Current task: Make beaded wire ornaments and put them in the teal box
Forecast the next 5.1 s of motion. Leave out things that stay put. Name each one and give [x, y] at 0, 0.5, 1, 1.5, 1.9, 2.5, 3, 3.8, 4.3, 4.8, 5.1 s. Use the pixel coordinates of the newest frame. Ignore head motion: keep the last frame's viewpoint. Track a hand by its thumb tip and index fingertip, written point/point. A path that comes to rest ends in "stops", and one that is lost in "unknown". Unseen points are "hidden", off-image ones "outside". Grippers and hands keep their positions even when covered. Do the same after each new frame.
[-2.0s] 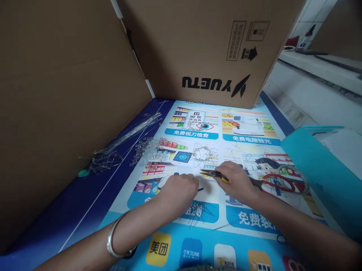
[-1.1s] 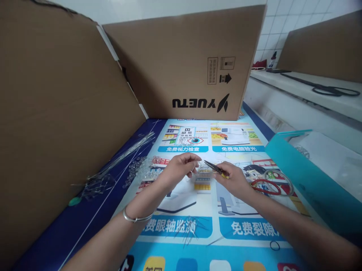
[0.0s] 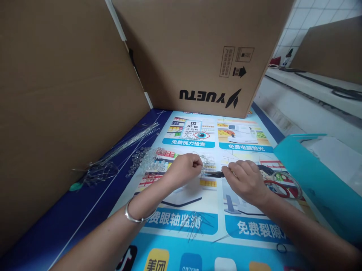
left hand: [199, 167]/[202, 170] [199, 167]/[201, 170] [199, 169]/[201, 171] [201, 168]/[202, 170] [206, 162]/[204, 166] [206, 163]/[209, 168] [202, 161]/[205, 165] [208, 163]/[205, 167] stops
right hand: [229, 174]/[224, 170] [228, 177]/[221, 174] [227, 178]/[221, 175] [227, 177]/[221, 174] [227, 175]/[223, 171] [226, 177]/[222, 174] [226, 173]/[223, 169] [228, 178]/[221, 174] [227, 179]/[220, 175] [226, 180]/[219, 175] [220, 184]/[219, 177]

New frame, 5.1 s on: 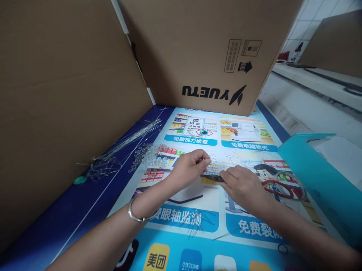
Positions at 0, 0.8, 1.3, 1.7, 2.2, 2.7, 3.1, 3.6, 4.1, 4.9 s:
yellow-handled pliers: [218, 178] [217, 181] stops
thin bent silver wire: [207, 168] [206, 172] [182, 179] hidden hidden hidden hidden hidden hidden hidden
left hand: [209, 161]/[209, 165] [207, 165]/[209, 169] [178, 182]/[178, 183] [185, 210]/[188, 206] [182, 212]/[186, 215] [182, 219]/[188, 218] [192, 215]/[193, 210] [194, 216]/[192, 211] [195, 213]/[198, 211] [203, 198]/[199, 200]
right hand: [222, 183]/[221, 176] [216, 187]/[217, 181] [214, 187]/[214, 182] [215, 186]/[214, 180] [215, 187]/[212, 181] [215, 187]/[213, 181] [215, 186]/[213, 182] [214, 187]/[214, 182] [213, 186]/[212, 180] [216, 186]/[214, 181]

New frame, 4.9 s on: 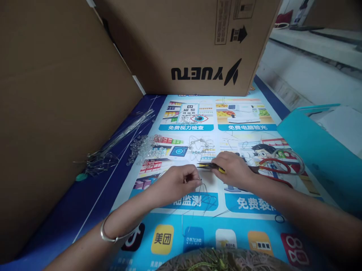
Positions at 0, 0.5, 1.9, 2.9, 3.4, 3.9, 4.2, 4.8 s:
thin bent silver wire: [201, 185] [191, 174] [196, 176] [187, 167] [195, 165] [195, 166] [195, 167] [194, 171]
left hand: [200, 181]/[197, 184] [195, 170]/[199, 168] [196, 175]/[197, 177] [188, 157]/[189, 162] [190, 157]/[191, 162] [191, 159]/[192, 163] [191, 160]/[192, 165] [193, 161]/[194, 166]
right hand: [214, 170]/[212, 165] [218, 166]/[216, 162] [216, 168]/[215, 164] [220, 164]/[216, 159] [222, 167]/[214, 164] [221, 167]/[213, 163] [220, 167]/[213, 163] [218, 172]/[215, 169]

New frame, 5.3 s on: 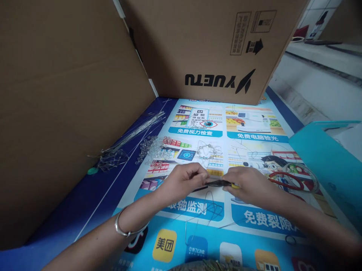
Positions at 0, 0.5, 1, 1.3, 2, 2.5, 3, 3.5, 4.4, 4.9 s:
yellow-handled pliers: [223, 183] [216, 180] [214, 181] [214, 182] [214, 182] [217, 186] [217, 179] [217, 178] [222, 172] [221, 174]
thin bent silver wire: [208, 179] [200, 170] [202, 172] [203, 173] [202, 174] [205, 182] hidden hidden hidden hidden
left hand: [206, 173]/[208, 178] [199, 163]/[199, 168] [204, 166]/[202, 172] [205, 167]/[203, 173] [203, 167]/[203, 173] [204, 176]/[205, 175] [184, 181]/[181, 179] [176, 205]/[182, 213] [201, 185]/[210, 180] [205, 185]/[210, 186]
right hand: [226, 187]/[223, 183] [227, 179]/[220, 173] [224, 180]/[216, 175] [224, 181]/[216, 176] [223, 181]/[218, 177] [220, 190]/[218, 187] [219, 182]/[217, 176] [219, 182]/[216, 175] [223, 175]/[221, 170] [222, 177]/[219, 172]

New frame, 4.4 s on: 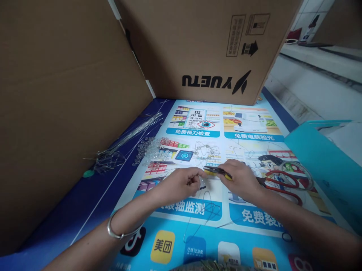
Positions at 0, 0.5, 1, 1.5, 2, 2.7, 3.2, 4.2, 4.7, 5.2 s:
yellow-handled pliers: [219, 172] [219, 174] [219, 172] [218, 173] [219, 173] [217, 179] [216, 182] [216, 182] [211, 183] [209, 185]
thin bent silver wire: [202, 181] [205, 184] [200, 177] [202, 176] [198, 171] [202, 175] [202, 177] [201, 178] [197, 173] [199, 175]
left hand: [199, 185]/[208, 180] [202, 185]/[208, 186] [200, 176]/[200, 178] [201, 174]/[200, 180] [195, 162]/[191, 166] [198, 166]/[196, 170] [199, 166]/[198, 173] [198, 171]/[198, 178] [198, 163]/[196, 172] [201, 167]/[197, 175]
right hand: [221, 174]/[219, 169] [220, 177]/[217, 172] [220, 175]/[218, 171] [220, 176]/[218, 172] [226, 173]/[221, 167] [225, 177]/[220, 171] [225, 178]/[219, 174] [219, 185]/[216, 179] [222, 181]/[215, 175] [220, 183]/[212, 178]

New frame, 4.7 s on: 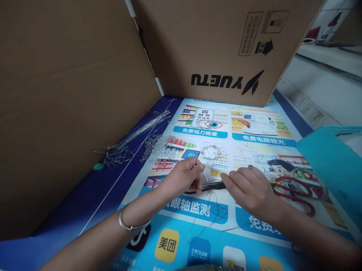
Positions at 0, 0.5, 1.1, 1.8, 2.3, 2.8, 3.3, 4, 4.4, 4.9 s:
yellow-handled pliers: [219, 185] [216, 187] [217, 187] [219, 190] [226, 173] [226, 174] [229, 174] [230, 172] [226, 178] [226, 179]
thin bent silver wire: [205, 175] [206, 177] [206, 177] [206, 184] hidden hidden hidden hidden hidden hidden
thin bent silver wire: hidden hidden hidden hidden hidden hidden [218, 179] [211, 171] [202, 173] [202, 173]
left hand: [206, 165]/[203, 173] [209, 168]/[204, 176] [208, 168]/[205, 176] [206, 176]/[202, 175] [201, 180]/[196, 181] [203, 182]/[203, 184] [210, 181]/[211, 184] [210, 170]/[207, 173] [203, 162]/[202, 167] [204, 164]/[201, 168]
right hand: [230, 184]/[223, 178] [228, 186]/[220, 180] [228, 187]/[221, 181] [223, 195]/[220, 189] [227, 178]/[226, 173] [227, 178]/[225, 174] [226, 181]/[230, 187] [232, 176]/[229, 171] [237, 177]/[228, 172] [237, 177]/[229, 173]

